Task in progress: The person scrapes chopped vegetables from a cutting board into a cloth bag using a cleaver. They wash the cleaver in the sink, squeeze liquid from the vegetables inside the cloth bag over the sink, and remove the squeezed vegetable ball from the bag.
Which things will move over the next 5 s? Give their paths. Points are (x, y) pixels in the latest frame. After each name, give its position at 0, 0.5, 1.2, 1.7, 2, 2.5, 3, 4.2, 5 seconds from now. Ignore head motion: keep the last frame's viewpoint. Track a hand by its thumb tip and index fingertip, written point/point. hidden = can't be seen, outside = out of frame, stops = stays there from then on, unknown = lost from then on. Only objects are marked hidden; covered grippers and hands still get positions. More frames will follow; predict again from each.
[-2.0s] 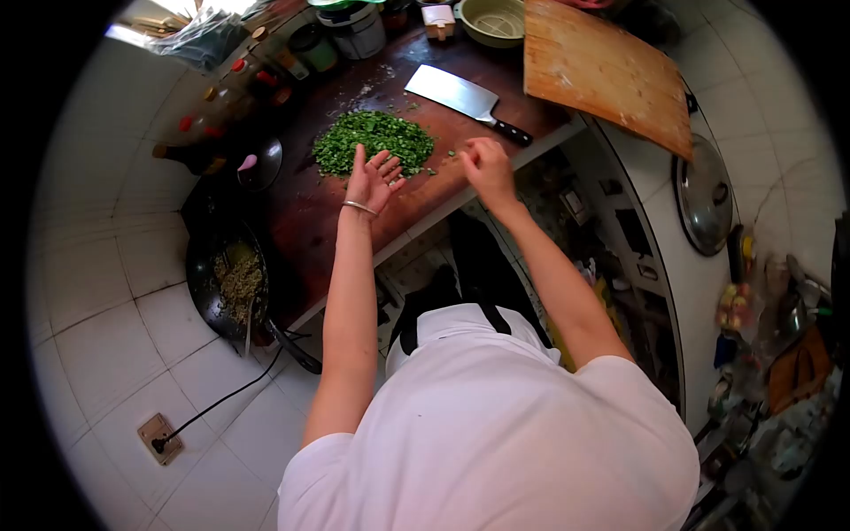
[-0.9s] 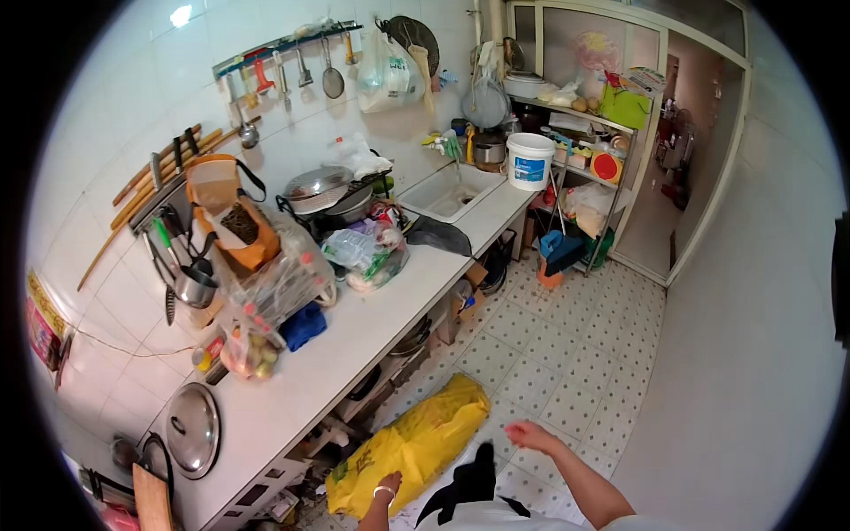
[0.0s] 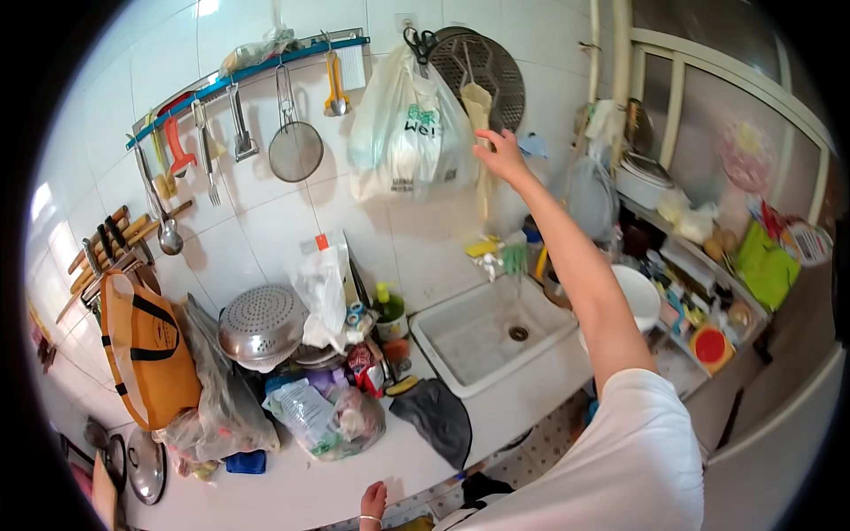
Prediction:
beige cloth bag: (479, 133) (495, 33) outside hidden hidden hidden hidden hidden hidden
left hand: (384, 487)/(382, 483) (409, 497)/(408, 495) outside unknown
right hand: (473, 152)/(480, 137) outside outside unknown

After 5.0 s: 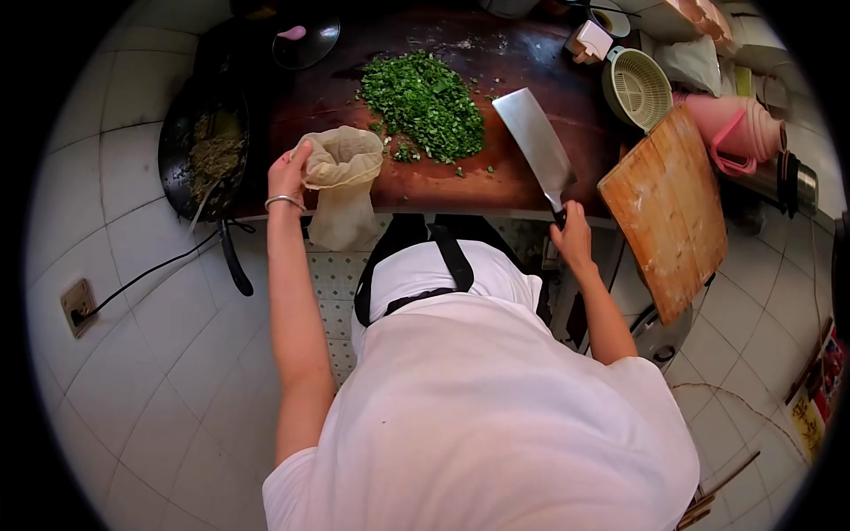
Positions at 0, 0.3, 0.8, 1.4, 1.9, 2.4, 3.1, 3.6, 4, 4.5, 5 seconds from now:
beige cloth bag: (343, 182) (332, 181) (326, 141) (331, 164) (322, 141) (315, 148) (315, 146) (323, 132) (339, 136) (302, 158) (297, 169)
steel cleaver with black handle: (537, 149) (522, 204) (477, 149) (493, 152) (452, 149) (396, 105) (530, 163) (472, 108) (495, 125) (425, 141) (337, 138)
pile of chopped green vegetables: (424, 105) (424, 105) (418, 102) (426, 102) (416, 97) (403, 110) (403, 110) (411, 95) (411, 98) (366, 99) (353, 176)
left hand: (308, 142)/(311, 145) (288, 137)/(296, 138) (333, 128)/(312, 91) (386, 119)/(385, 97) (395, 118)/(401, 101) (372, 97)/(377, 89) (278, 147)/(291, 131) (285, 126)/(300, 112) (328, 109)/(341, 97) (343, 111)/(345, 97) (329, 134)/(328, 121)
right hand: (556, 224)/(566, 210) (558, 266)/(561, 249) (506, 202)/(512, 185) (537, 207)/(540, 191) (518, 181)/(516, 171) (454, 119)/(442, 111) (562, 237)/(568, 217) (503, 158)/(511, 144) (533, 182)/(540, 165) (489, 179)/(485, 159) (382, 140)/(373, 136)

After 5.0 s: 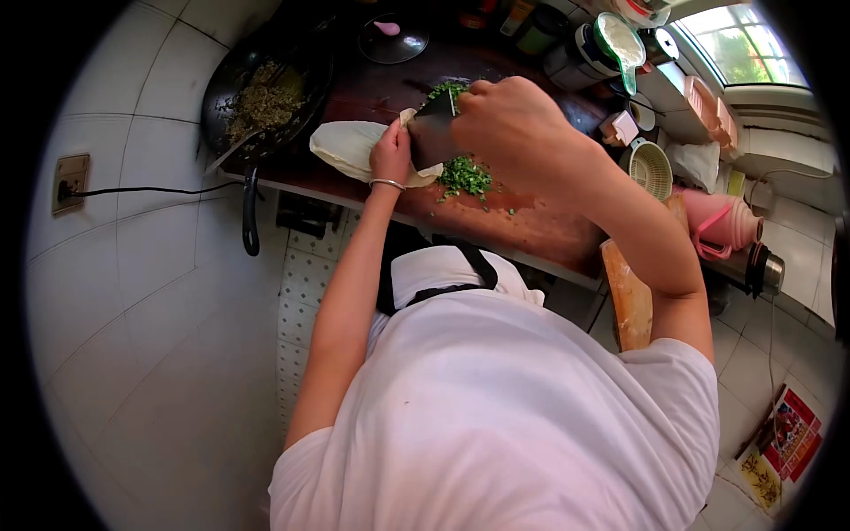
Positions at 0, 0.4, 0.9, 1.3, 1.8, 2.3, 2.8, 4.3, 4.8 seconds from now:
beige cloth bag: (359, 149) (369, 141) (383, 136) (394, 131) (375, 136) (360, 148) (386, 139) (330, 127) (332, 133)
steel cleaver with black handle: (434, 133) (516, 172) (500, 209) (488, 164) (509, 158) (471, 151) (565, 157) (505, 108) (469, 94)
pile of chopped green vegetables: (461, 166) (461, 166) (470, 128) (465, 111) (470, 107) (469, 106) (469, 106) (464, 109) (454, 119)
left hand: (404, 129)/(403, 118) (338, 120)/(344, 112) (350, 112)/(356, 106) (370, 104)/(380, 98) (425, 101)/(430, 93) (408, 121)/(405, 108) (353, 121)/(359, 113) (270, 128)/(261, 97) (277, 142)/(269, 113)
right hand: (500, 149)/(492, 142) (566, 235)/(571, 218) (515, 270)/(524, 259) (499, 219)/(509, 207) (542, 220)/(546, 206) (538, 197)/(534, 184) (566, 213)/(575, 206) (530, 162)/(539, 153) (512, 138)/(517, 127)

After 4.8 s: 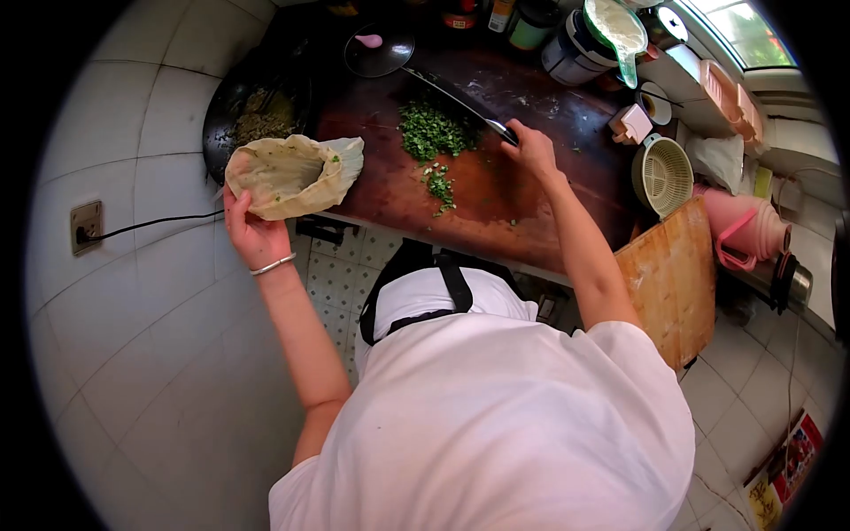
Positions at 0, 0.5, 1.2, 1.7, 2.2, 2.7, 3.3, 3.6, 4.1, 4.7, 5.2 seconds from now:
beige cloth bag: (295, 175) (293, 176) (301, 109) (320, 106) (322, 112) (329, 112) (385, 120) (412, 136) (441, 138) (414, 140) (414, 140)
steel cleaver with black handle: (456, 102) (462, 163) (458, 159) (467, 175) (420, 210) (470, 177) (503, 183) (538, 200) (532, 222) (527, 213) (519, 211)
pile of chopped green vegetables: (434, 134) (435, 179) (450, 184) (456, 183) (455, 177) (488, 168) (502, 156) (493, 151) (500, 156) stops
left hand: (243, 194)/(237, 164) (244, 196)/(239, 168) (249, 113)/(246, 80) (270, 119)/(263, 93) (275, 125)/(268, 96) (287, 125)/(281, 95) (358, 132)/(352, 99) (390, 149)/(382, 112) (449, 147)/(446, 115) (492, 142)/(479, 124) (486, 140)/(482, 130)
right hand: (505, 146)/(510, 133) (532, 172)/(528, 161) (524, 167)/(520, 156) (536, 186)/(532, 175) (462, 256)/(470, 250) (490, 236)/(497, 236) (537, 238)/(543, 234) (561, 262)/(561, 270) (561, 266)/(560, 279) (553, 255)/(560, 259) (544, 247)/(550, 252)

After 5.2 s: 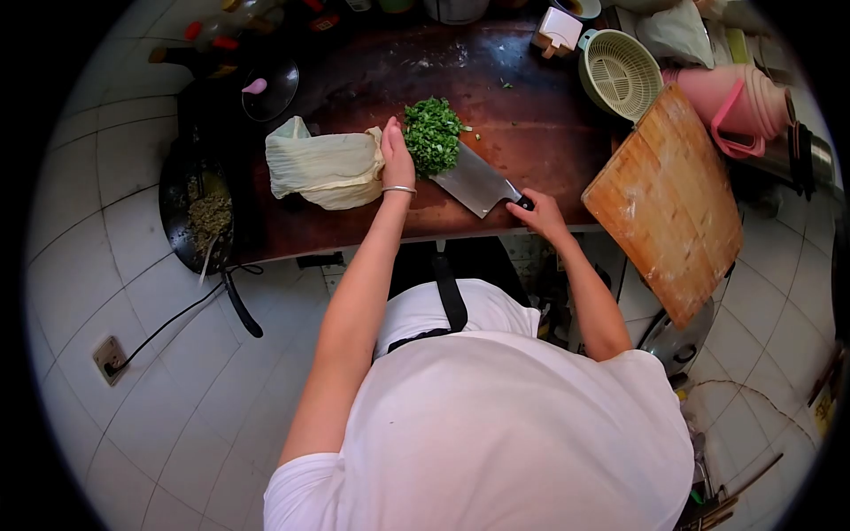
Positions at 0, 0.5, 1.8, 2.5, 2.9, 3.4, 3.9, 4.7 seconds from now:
beige cloth bag: (325, 165) (316, 164) (315, 170) (296, 189) (299, 182) (306, 166) (274, 181) (293, 199)
steel cleaver with black handle: (469, 178) (497, 189) (472, 191) (353, 203) (297, 223) (458, 186) (546, 138) (440, 140)
pile of chopped green vegetables: (432, 134) (455, 147) (419, 146) (425, 127) (425, 127) (425, 127) (425, 127) (390, 152)
left hand: (394, 126)/(391, 116) (410, 129)/(390, 115) (369, 143)/(375, 123) (336, 151)/(337, 128) (292, 145)/(290, 127) (267, 147)/(266, 133) (209, 208)/(204, 199) (240, 240)/(240, 216)
right hand: (509, 206)/(521, 207) (536, 222)/(548, 222) (527, 226)/(538, 221) (393, 214)/(393, 191) (355, 232)/(342, 201) (526, 266)/(525, 246) (547, 199)/(556, 203) (496, 179)/(507, 167)

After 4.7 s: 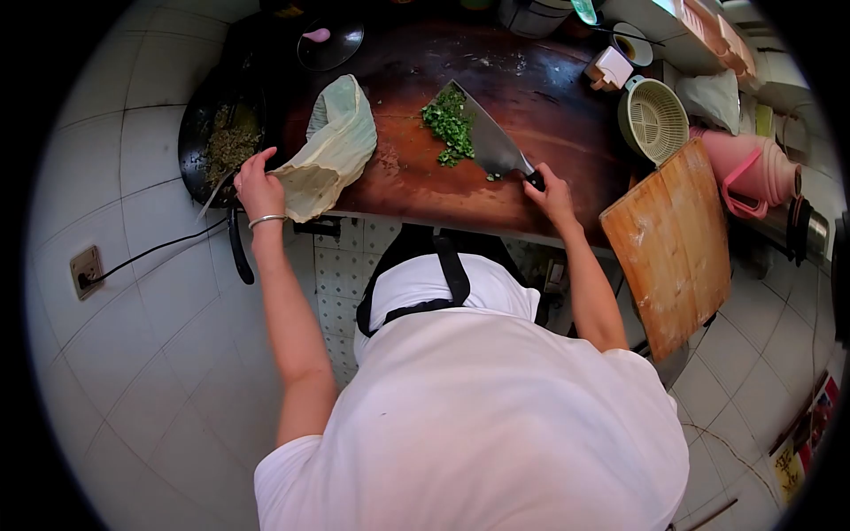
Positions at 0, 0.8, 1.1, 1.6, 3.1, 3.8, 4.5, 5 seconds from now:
beige cloth bag: (332, 149) (371, 143) (371, 143) (371, 143) (371, 143) (371, 143) (376, 148) (367, 155)
steel cleaver with black handle: (483, 134) (516, 139) (501, 137) (445, 145) (487, 153) (527, 148) (500, 220) (452, 168)
pile of chopped green vegetables: (449, 127) (437, 127) (437, 127) (416, 102) (495, 158) (536, 165) (485, 236) hidden
left hand: (264, 174)/(272, 150) (406, 182)/(409, 141) (490, 173)/(461, 140) (438, 125)/(401, 117) (406, 96)/(459, 93) (379, 103)/(434, 95) (407, 193)/(387, 186) (402, 189)/(395, 187)
right hand: (526, 183)/(537, 175) (543, 194)/(553, 195) (530, 194)/(540, 191) (486, 193)/(495, 186) (522, 223)/(527, 223) (560, 232)/(561, 232) (572, 266)/(576, 264) (466, 183)/(473, 187)

